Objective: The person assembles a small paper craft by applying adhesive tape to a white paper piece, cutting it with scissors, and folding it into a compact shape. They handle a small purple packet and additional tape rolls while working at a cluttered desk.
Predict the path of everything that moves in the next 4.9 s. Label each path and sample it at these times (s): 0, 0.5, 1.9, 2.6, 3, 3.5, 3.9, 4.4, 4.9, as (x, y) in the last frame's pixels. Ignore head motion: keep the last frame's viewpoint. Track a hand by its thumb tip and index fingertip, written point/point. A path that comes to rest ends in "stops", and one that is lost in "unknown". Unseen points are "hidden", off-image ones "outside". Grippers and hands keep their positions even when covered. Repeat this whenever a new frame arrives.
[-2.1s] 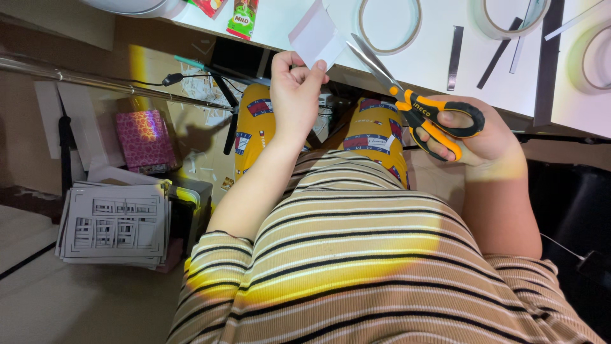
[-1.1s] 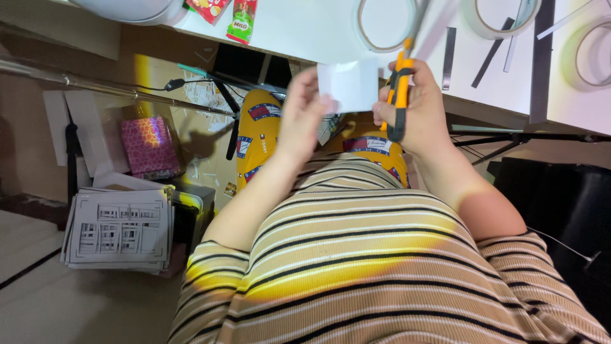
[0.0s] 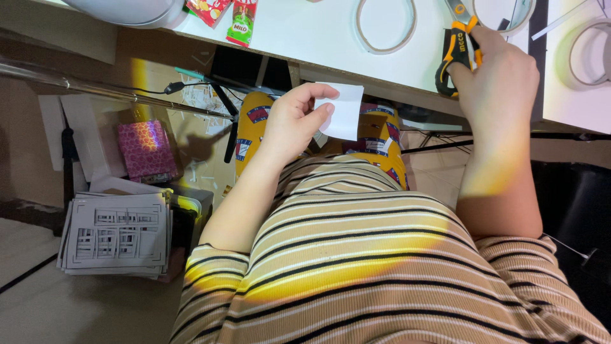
orange and black scissors: (461, 40) (468, 36) (468, 36) (468, 36) (468, 36) outside stops
folded white paper: (340, 111) (342, 99) (357, 38) (351, 33) stops
black strip with white backing: (488, 54) (488, 54) (488, 54) (488, 54) (488, 54) (488, 54) (488, 54) (466, 86) (395, 111)
left hand: (329, 108)/(335, 95) (328, 101)/(320, 83) (320, 36)/(347, 4) (323, 83)/(328, 67) (335, 91)/(341, 75) (337, 98)/(343, 85) (343, 103)/(350, 89) (361, 112)/(368, 100) (377, 124)/(384, 115)
right hand: (462, 69)/(473, 46) (395, 55)/(392, 39) (556, 46)/(564, 6) (545, 55)/(566, 14) (475, 86)/(487, 72) (559, 40)/(569, 26) (456, 88)/(477, 72) (477, 103)/(473, 102) (404, 108)/(439, 86)

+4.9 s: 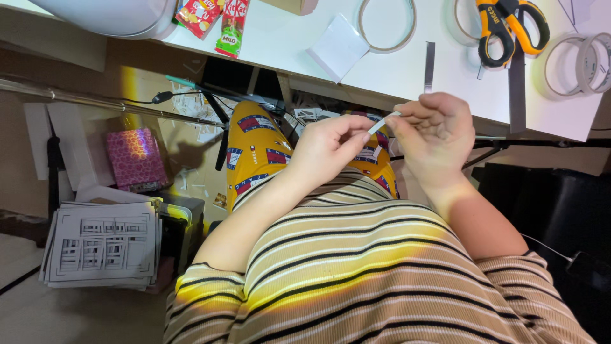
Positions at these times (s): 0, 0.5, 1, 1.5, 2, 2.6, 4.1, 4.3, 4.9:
orange and black scissors: (504, 19) (504, 19) (504, 19) (504, 19) (499, 24) (442, 120) (402, 143) (399, 144) (372, 165)
black strip with white backing: (382, 123) (362, 133) (361, 126) (360, 126) (327, 124) (319, 116) (321, 126) (321, 116) (310, 102)
left hand: (365, 135)/(371, 126) (367, 135)/(366, 117) (361, 136)/(360, 120) (356, 133)/(356, 125) (330, 116)/(328, 109) (322, 112)/(325, 87) (323, 114)/(331, 98) (320, 108)/(323, 96) (305, 105)/(305, 92)
right hand: (390, 119)/(424, 99) (369, 139)/(372, 143) (366, 127)/(386, 105) (363, 123)/(385, 102) (525, 43)/(506, 7) (454, 145)/(444, 108) (423, 161)/(406, 137) (418, 163)/(403, 139) (396, 183)/(374, 161)

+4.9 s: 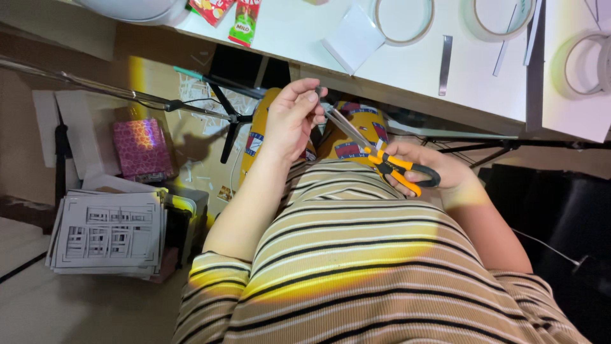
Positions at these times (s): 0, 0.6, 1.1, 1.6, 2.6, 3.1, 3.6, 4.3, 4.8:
orange and black scissors: (382, 159) (382, 154) (379, 148) (442, 95) (501, 56) stops
black strip with white backing: (320, 94) (323, 102) (322, 94) (319, 89) (397, 91) (432, 76) (390, 95) (368, 105) (364, 115)
small gray-white strip piece: hidden hidden hidden hidden (374, 94) (390, 80) (408, 65) stops
left hand: (315, 96)/(316, 83) (318, 103)/(320, 91) (319, 101)/(318, 84) (319, 97)/(314, 81) (374, 103)/(371, 93) (406, 77)/(413, 65) (386, 109)/(390, 96) (361, 120)/(368, 107) (361, 125)/(367, 116)
right hand: (406, 177)/(383, 155) (408, 173)/(383, 156) (400, 171)/(381, 148) (450, 132)/(451, 99) (404, 93)/(402, 90) (441, 77)/(437, 74) (393, 100)/(390, 95) (369, 114)/(370, 108) (366, 117)/(367, 116)

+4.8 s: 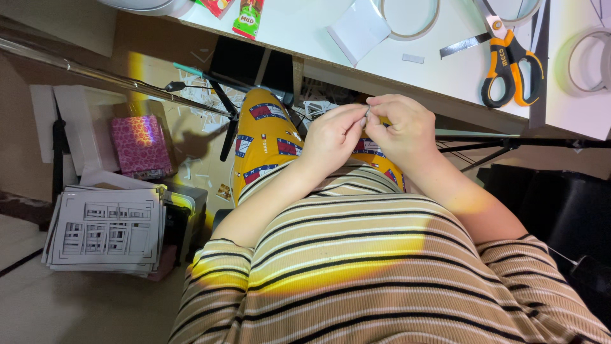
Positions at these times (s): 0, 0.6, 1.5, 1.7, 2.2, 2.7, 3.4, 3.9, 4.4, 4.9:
black strip with white backing: (368, 109) (362, 110) (361, 118) (359, 119) (359, 121) (358, 121) (353, 130) (354, 129) (351, 125) (350, 124)
left hand: (364, 119)/(370, 110) (361, 118)/(366, 114) (354, 126)/(357, 126) (351, 126)/(354, 129) (356, 128)/(361, 124) (352, 127)/(353, 128) (350, 133)/(346, 135) (350, 131)/(350, 129) (349, 130)/(350, 130) (342, 127)/(350, 130)
right hand: (369, 111)/(370, 110) (367, 114)/(364, 109) (374, 112)/(377, 116) (386, 112)/(379, 112) (362, 122)/(359, 111) (369, 120)/(366, 120) (355, 130)/(348, 128) (356, 129)/(350, 131) (355, 127)/(346, 125) (358, 121)/(351, 119)

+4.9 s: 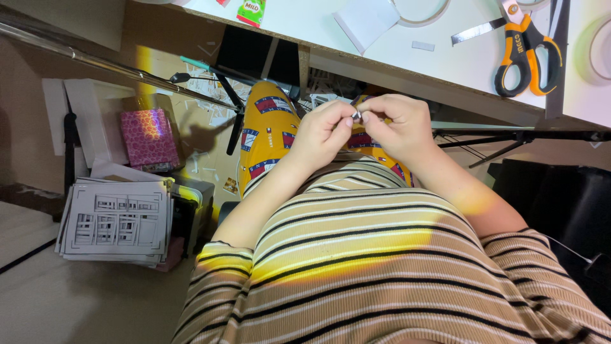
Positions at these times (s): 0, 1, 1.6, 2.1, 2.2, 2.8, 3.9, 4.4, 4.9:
black strip with white backing: (357, 116) (358, 113) (357, 111) (360, 115) (359, 116) (359, 119) (339, 64) (330, 66) (335, 72)
left hand: (349, 118)/(357, 121) (350, 115)/(358, 111) (349, 114)/(355, 109) (353, 118)/(359, 111) (353, 119)/(360, 113) (352, 118)/(358, 115) (338, 79)/(338, 65) (323, 74)/(328, 67) (328, 78)/(333, 69)
right hand: (366, 112)/(358, 110) (381, 110)/(371, 114) (376, 114)/(376, 126) (363, 113)/(363, 109) (363, 114)/(363, 111) (362, 116)/(361, 118) (348, 67)/(343, 71) (361, 67)/(356, 67) (343, 79)/(346, 77)

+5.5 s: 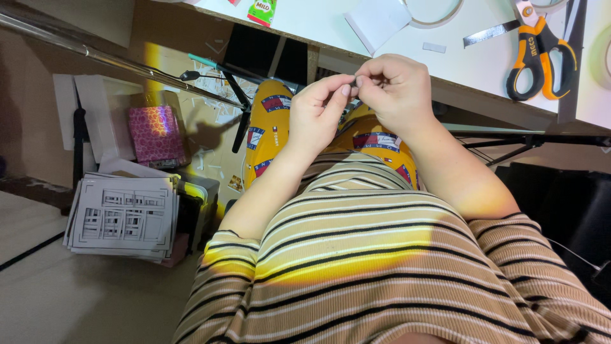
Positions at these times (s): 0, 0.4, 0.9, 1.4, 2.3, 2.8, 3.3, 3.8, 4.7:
orange and black scissors: (536, 42) (536, 42) (536, 42) (536, 42) (536, 42) (536, 42) (531, 30) (536, 28) (536, 28)
black strip with white backing: (353, 83) (350, 81) (354, 86) (350, 85) (346, 86) (350, 85) (346, 86) (353, 89) (375, 92)
white tape roll: hidden hidden hidden hidden hidden hidden hidden (448, 36) (403, 88)
left hand: (346, 89)/(353, 78) (344, 86)/(351, 78) (347, 91)/(354, 84) (344, 90)/(351, 81) (344, 89)/(341, 87) (346, 88)/(351, 74) (342, 90)/(347, 74) (348, 93)/(356, 81) (375, 107)/(375, 95)
right hand: (361, 79)/(356, 83) (359, 79)/(354, 78) (365, 86)/(359, 91) (379, 92)/(372, 107) (383, 94)/(383, 98) (562, 13)/(560, 22) outside/(588, 6) (436, 64)/(444, 51) (380, 112)/(369, 82)

